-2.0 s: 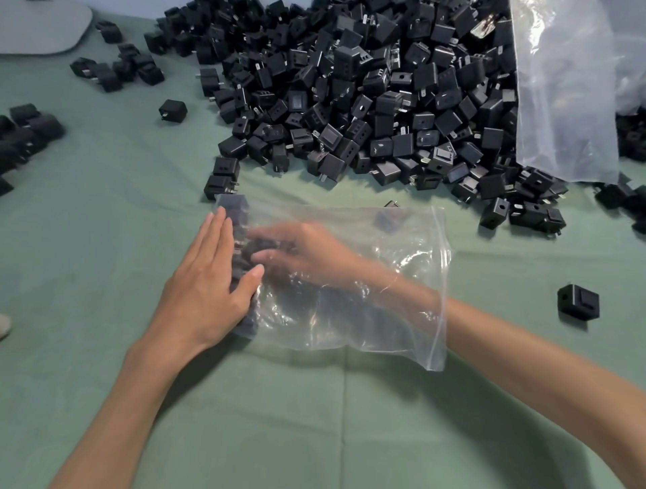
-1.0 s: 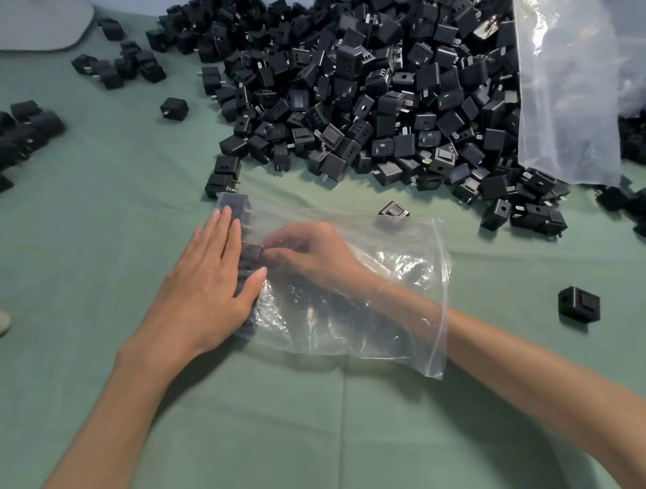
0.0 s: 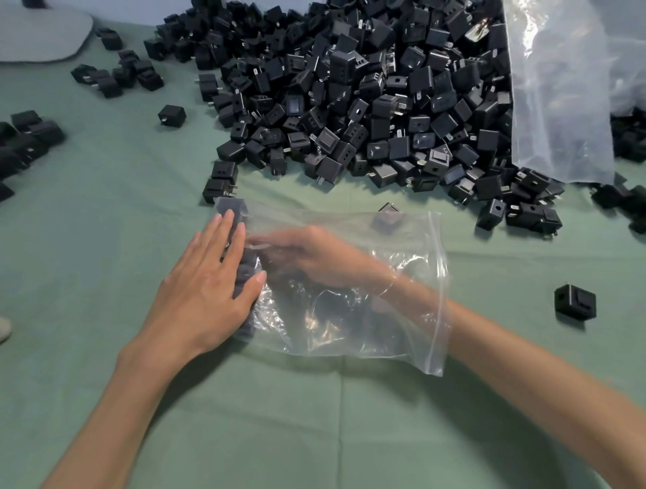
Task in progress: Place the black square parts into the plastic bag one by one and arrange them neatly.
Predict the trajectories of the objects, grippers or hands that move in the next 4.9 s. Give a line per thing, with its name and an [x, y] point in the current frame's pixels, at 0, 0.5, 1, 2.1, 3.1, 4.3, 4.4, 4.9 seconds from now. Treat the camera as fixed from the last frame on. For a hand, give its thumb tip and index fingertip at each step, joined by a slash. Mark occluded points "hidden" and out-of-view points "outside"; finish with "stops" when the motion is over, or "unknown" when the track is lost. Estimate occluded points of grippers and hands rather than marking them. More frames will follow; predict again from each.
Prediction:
black square plug adapter: [388, 217] [388, 217] [404, 210] [426, 275] [268, 233] [246, 240] stops
left hand: [262, 267]/[237, 211] [260, 269]/[236, 209] [260, 269]/[236, 210] [260, 270]/[238, 210] [260, 269]/[238, 212] [230, 231]/[230, 215] [228, 230]/[233, 218] [236, 233]/[244, 225]
right hand: [289, 254]/[257, 234] [451, 195]/[437, 187] [419, 219]/[383, 196] [417, 277]/[407, 231] [274, 241]/[258, 224] [260, 242]/[255, 234] [261, 244]/[261, 237] [381, 262]/[351, 246]

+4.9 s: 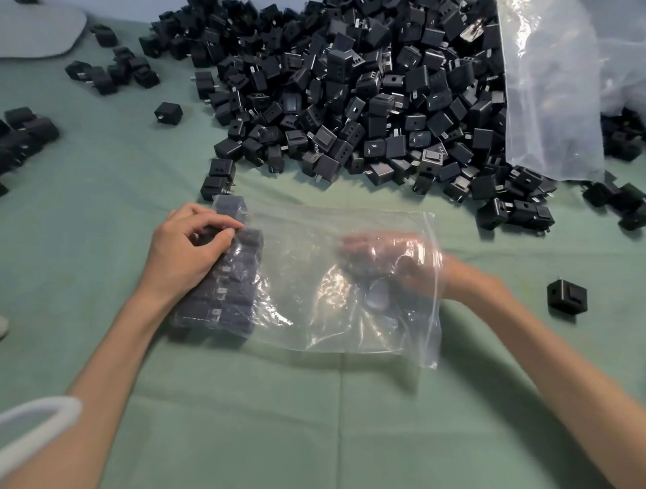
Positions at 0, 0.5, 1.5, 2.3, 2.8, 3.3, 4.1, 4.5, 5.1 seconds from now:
black square plug adapter: [431, 159] [430, 163] [287, 230] [259, 217] [257, 222] stops
left hand: [235, 230]/[243, 222] [240, 229]/[241, 222] [241, 230]/[243, 224] [237, 232]/[234, 205] [237, 232]/[241, 214] [238, 235]/[243, 214] [243, 240]/[249, 216] stops
right hand: [378, 258]/[349, 243] [413, 175]/[418, 146] [284, 235]/[281, 231] [265, 229]/[253, 220] [285, 232]/[267, 211] [297, 242]/[267, 206] [279, 232]/[259, 197] [309, 250]/[297, 221] [378, 184]/[368, 156]

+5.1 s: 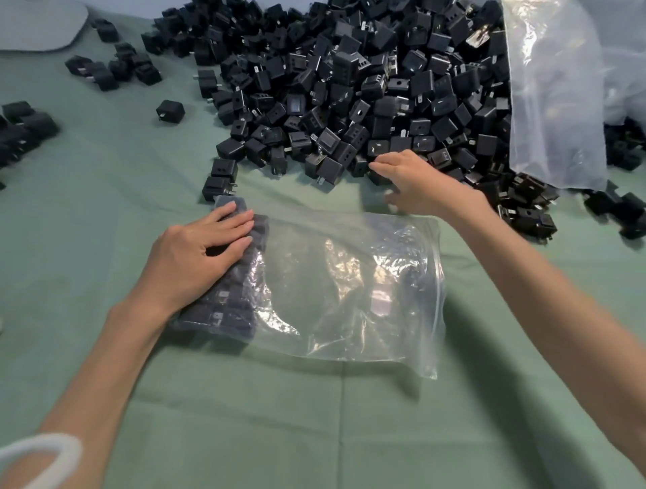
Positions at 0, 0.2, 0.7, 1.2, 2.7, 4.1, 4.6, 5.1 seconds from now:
black square plug adapter: [381, 175] [382, 187] [471, 212] [343, 267] [277, 217] stops
right hand: [381, 188]/[371, 160] [373, 194]/[372, 168] [444, 226]/[457, 199] [340, 275]/[320, 238] [310, 233]/[292, 209] [292, 238]/[276, 214] [285, 252]/[273, 225] [303, 243]/[285, 222]

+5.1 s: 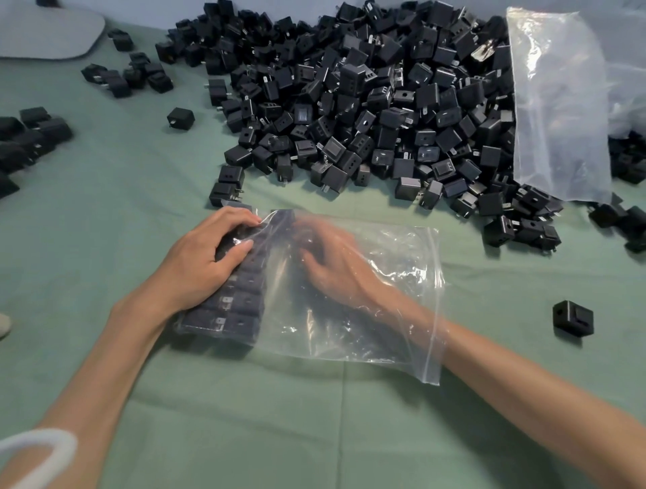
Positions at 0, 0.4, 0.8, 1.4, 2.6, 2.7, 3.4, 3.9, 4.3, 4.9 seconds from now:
black square plug adapter: [282, 222] [279, 221] [281, 222] [273, 221] [269, 220] [269, 219] hidden hidden hidden hidden
black square plug adapter: [408, 189] [408, 189] [408, 189] [408, 189] [408, 189] [408, 189] [408, 189] [409, 188] [477, 242] [373, 280]
left hand: [250, 242]/[260, 222] [249, 243]/[260, 216] [250, 241]/[262, 215] [249, 242]/[258, 209] [264, 230]/[269, 205] [264, 230]/[270, 204] [263, 229]/[270, 203] [263, 229]/[270, 204] [264, 230]/[271, 203] [267, 236]/[271, 203]
right hand: [307, 250]/[289, 229] [300, 258]/[280, 248] [301, 239]/[288, 251] [316, 255]/[287, 214] [281, 252]/[274, 223] [283, 256]/[274, 220] [352, 268]/[324, 250] [393, 194]/[412, 175] [461, 251]/[456, 242] [377, 290]/[352, 266]

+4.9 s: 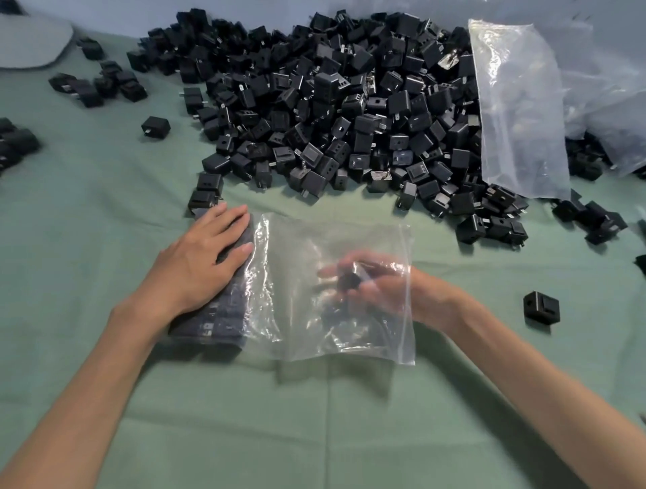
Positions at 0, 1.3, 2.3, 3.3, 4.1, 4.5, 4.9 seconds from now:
black square plug adapter: [352, 280] [291, 299] [276, 306] [268, 325] [263, 326] [261, 329] [260, 332]
left hand: [248, 242]/[250, 209] [248, 243]/[253, 211] [248, 243]/[252, 210] [244, 243]/[246, 208] [247, 244]/[247, 208] [240, 234]/[233, 191] [274, 306]/[239, 258]
right hand: [357, 290]/[333, 268] [286, 315]/[268, 302] [269, 282]/[252, 279] [273, 328]/[259, 305] [276, 318]/[259, 293] [275, 319]/[261, 311] [264, 326]/[279, 322]

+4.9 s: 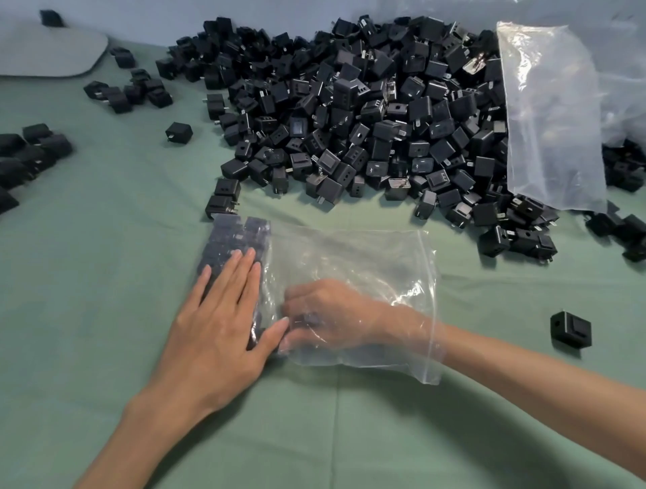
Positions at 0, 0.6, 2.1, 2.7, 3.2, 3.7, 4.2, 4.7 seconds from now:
black square plug adapter: [426, 205] [426, 205] [295, 299] [287, 304] [277, 314] [277, 318] hidden hidden
black square plug adapter: [571, 330] [571, 330] [571, 330] [571, 330] [571, 330] [571, 330] [571, 330] [514, 345]
left hand: [284, 315]/[252, 264] [283, 313]/[249, 267] [297, 334]/[253, 268] [298, 333]/[253, 267] [270, 309]/[253, 259] [281, 285]/[266, 225] stops
right hand: [273, 334]/[289, 331] [459, 227]/[439, 221] [275, 311]/[278, 291] [292, 306]/[277, 283] [285, 311]/[282, 298] [313, 312]/[289, 305] [511, 249]/[507, 246] [479, 353]/[461, 328]

